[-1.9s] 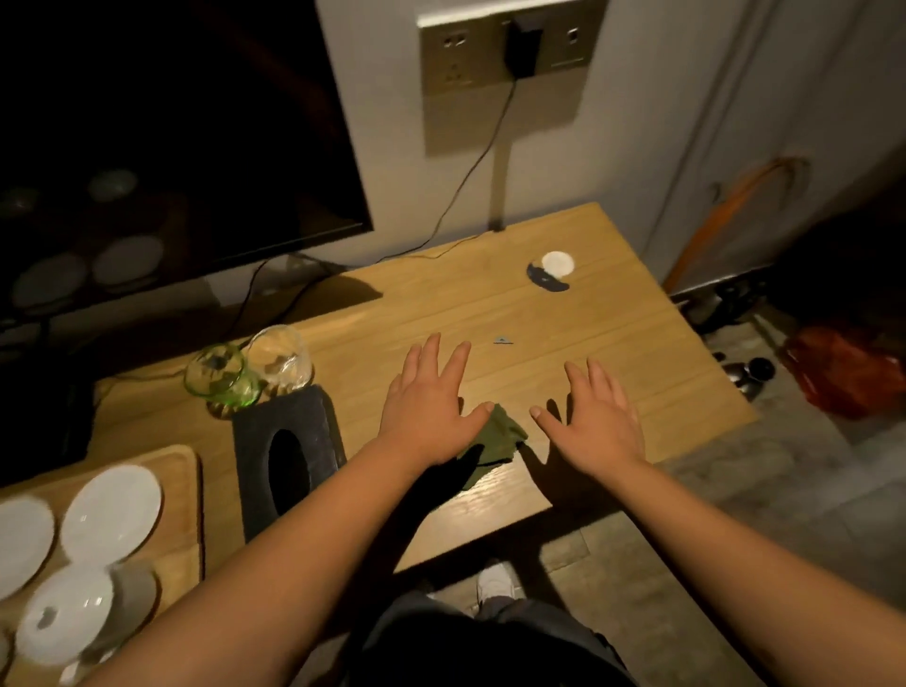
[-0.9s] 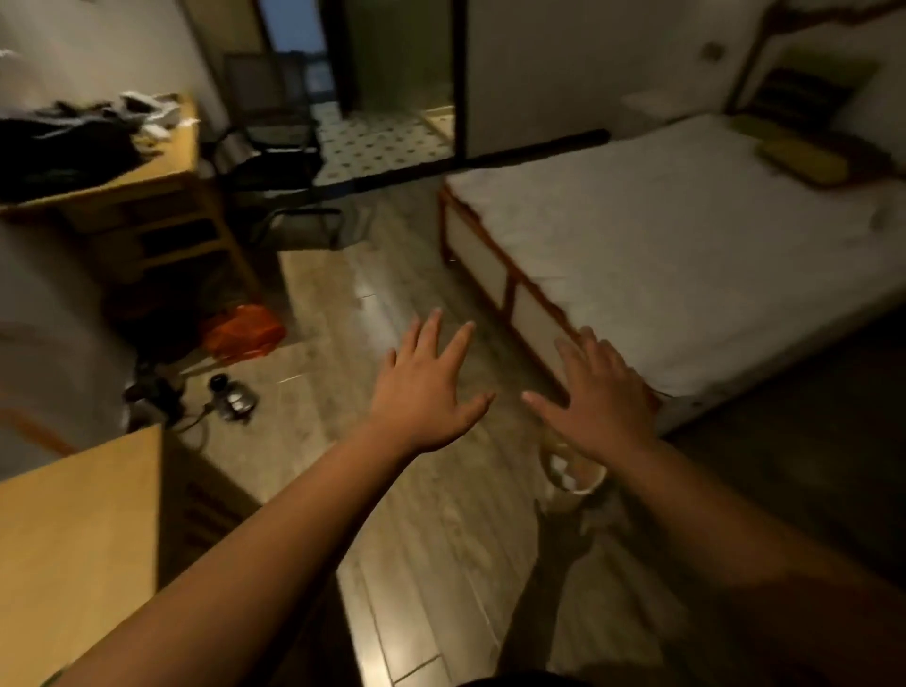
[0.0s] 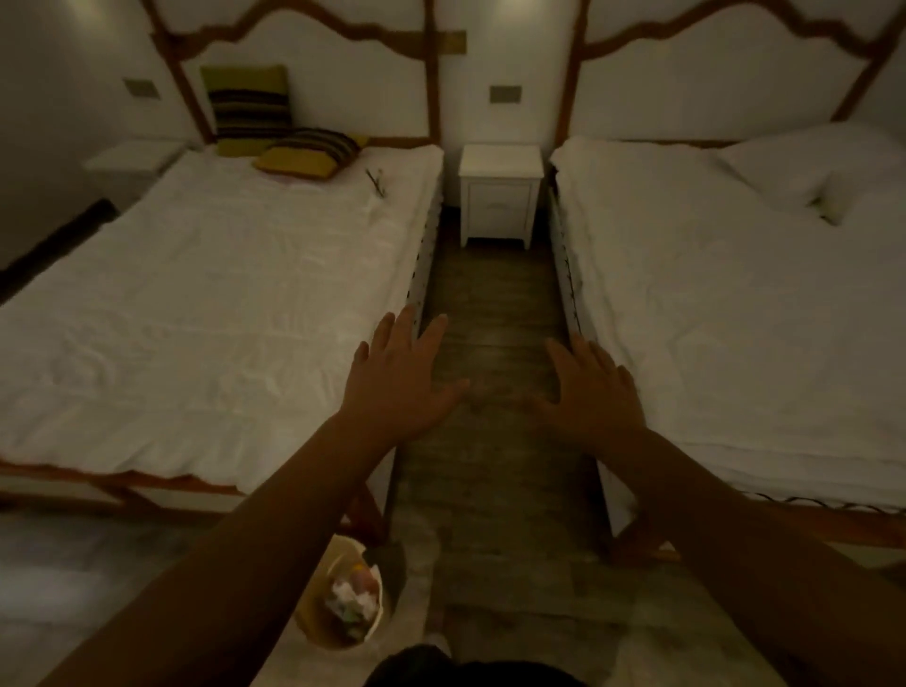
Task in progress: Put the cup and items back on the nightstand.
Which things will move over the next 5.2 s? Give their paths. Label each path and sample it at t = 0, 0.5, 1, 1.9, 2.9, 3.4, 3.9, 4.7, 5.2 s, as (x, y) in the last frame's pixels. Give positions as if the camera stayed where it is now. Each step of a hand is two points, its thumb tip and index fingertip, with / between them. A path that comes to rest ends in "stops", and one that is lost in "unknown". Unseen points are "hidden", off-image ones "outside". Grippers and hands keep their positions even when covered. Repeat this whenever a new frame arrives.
left hand: (472, 376)/(438, 307) (470, 277)/(453, 228) (517, 185)/(502, 147) (483, 125)/(474, 100) (406, 115)/(385, 107) (376, 136)/(351, 136) (380, 145)/(358, 150) (372, 209)/(353, 208) (370, 221)/(358, 210)
right hand: (513, 390)/(553, 333) (511, 302)/(542, 259) (547, 202)/(570, 170) (508, 135)/(525, 118) (429, 116)/(425, 105) (397, 136)/(381, 130) (387, 150)/(369, 150) (380, 210)/(363, 197) (369, 214)/(352, 205)

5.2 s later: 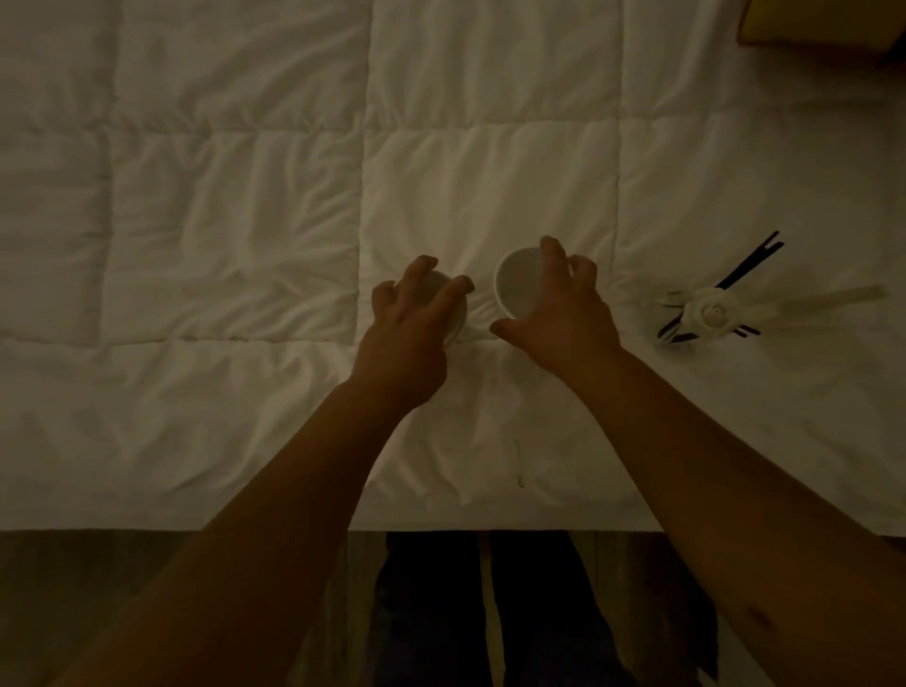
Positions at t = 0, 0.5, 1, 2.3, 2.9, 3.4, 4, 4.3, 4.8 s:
white ceramic cup: (436, 306) (450, 319) (447, 314) outside outside outside outside outside outside
white ceramic cup: (527, 283) (515, 295) (540, 311) outside outside outside outside outside outside
left hand: (429, 342)/(471, 282) (477, 359)/(458, 271) (469, 359)/(455, 270) outside outside outside outside outside outside
right hand: (488, 322)/(543, 236) (503, 342)/(511, 242) (512, 355)/(520, 272) outside outside outside outside outside outside

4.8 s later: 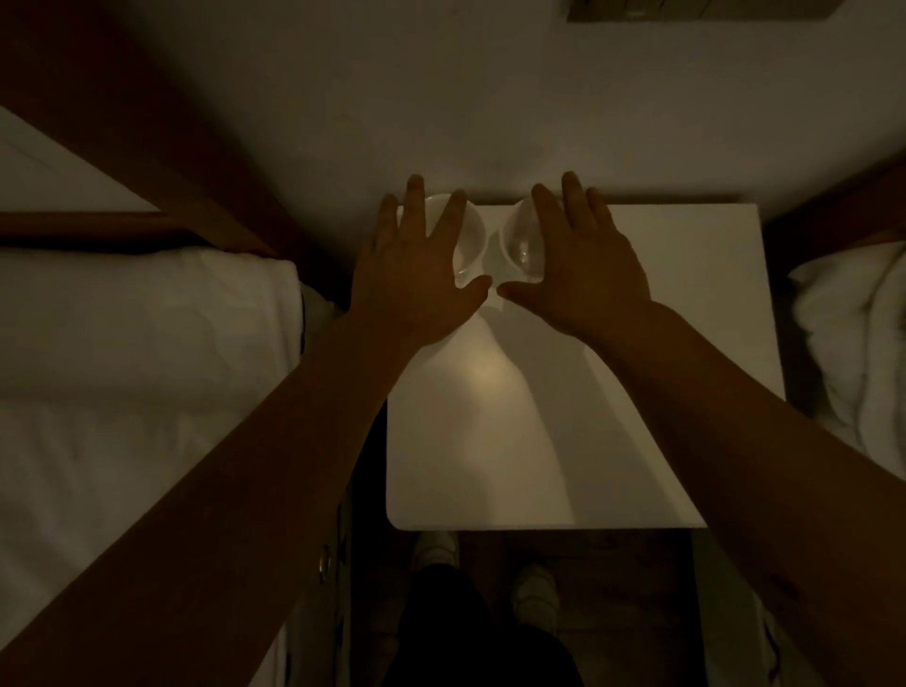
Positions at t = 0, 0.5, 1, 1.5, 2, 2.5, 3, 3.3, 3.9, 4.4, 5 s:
reed diffuser with white rose: outside outside outside outside outside outside outside outside (100, 621) (488, 406) (632, 282)
small clear acrylic sign: outside outside outside outside outside outside outside outside (251, 510) (563, 382) (689, 302)
left hand: (488, 281)/(454, 188) (410, 334)/(345, 253) (162, 581)/(77, 531) outside outside outside outside outside (158, 593)/(100, 595) (509, 409)/(500, 389) (652, 288)/(629, 266)
right hand: (496, 286)/(544, 182) (438, 348)/(457, 233) (213, 567)/(164, 462) outside outside outside outside outside (276, 499)/(256, 483) (592, 378)/(582, 364) (712, 294)/(703, 281)

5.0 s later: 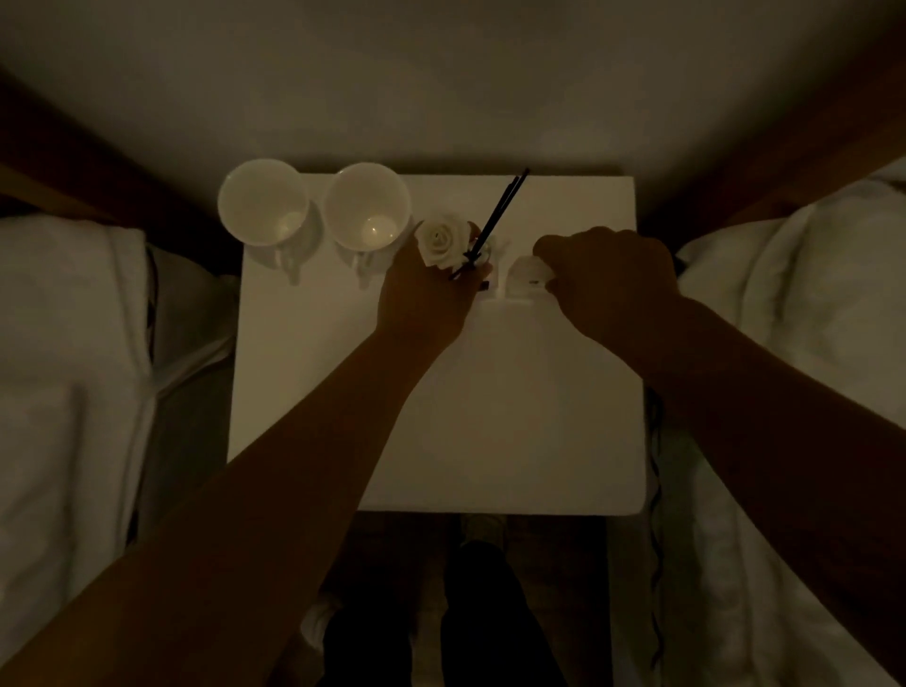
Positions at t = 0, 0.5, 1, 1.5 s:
reed diffuser with white rose: (464, 256) (465, 220) (470, 213) (474, 214)
small clear acrylic sign: (529, 279) (541, 241) (541, 223) (539, 229)
left hand: (486, 264)/(468, 240) (480, 225)/(478, 209) (487, 228)/(474, 202) (484, 325)/(440, 258)
right hand: (552, 271)/(548, 257) (554, 236)/(545, 215) (554, 227)/(548, 184) (533, 295)/(553, 199)

